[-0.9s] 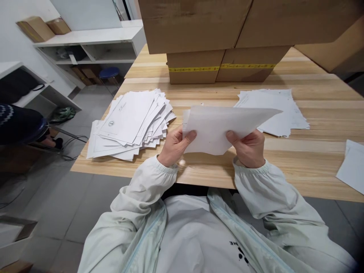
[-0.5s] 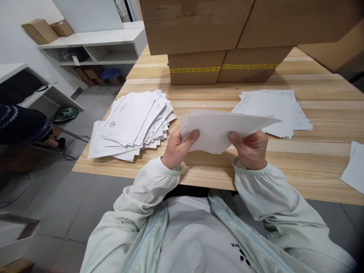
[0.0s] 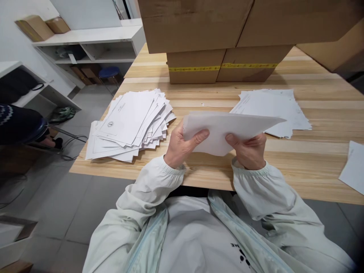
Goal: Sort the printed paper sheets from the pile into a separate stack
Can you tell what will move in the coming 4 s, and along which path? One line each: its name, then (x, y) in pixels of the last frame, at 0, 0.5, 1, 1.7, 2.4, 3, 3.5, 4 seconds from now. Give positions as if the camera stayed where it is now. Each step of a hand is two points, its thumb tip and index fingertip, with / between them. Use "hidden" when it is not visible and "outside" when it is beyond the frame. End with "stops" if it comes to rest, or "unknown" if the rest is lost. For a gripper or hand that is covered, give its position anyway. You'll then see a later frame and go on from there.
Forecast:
set of white paper sheets: (221, 131) (220, 131) (224, 130) (224, 165) (227, 159) (223, 165) (222, 149) hidden
left hand: (211, 130)/(204, 123) (214, 106)/(185, 95) (198, 102)/(189, 89) (204, 156)/(203, 152) (208, 148)/(209, 143) (208, 149)/(207, 143) (199, 145)/(200, 143) (139, 129)/(131, 120)
right hand: (225, 135)/(228, 130) (221, 134)/(229, 130) (227, 131)/(233, 131) (232, 148)/(238, 135) (223, 108)/(219, 106) (188, 108)/(186, 108) (237, 148)/(231, 147) unknown

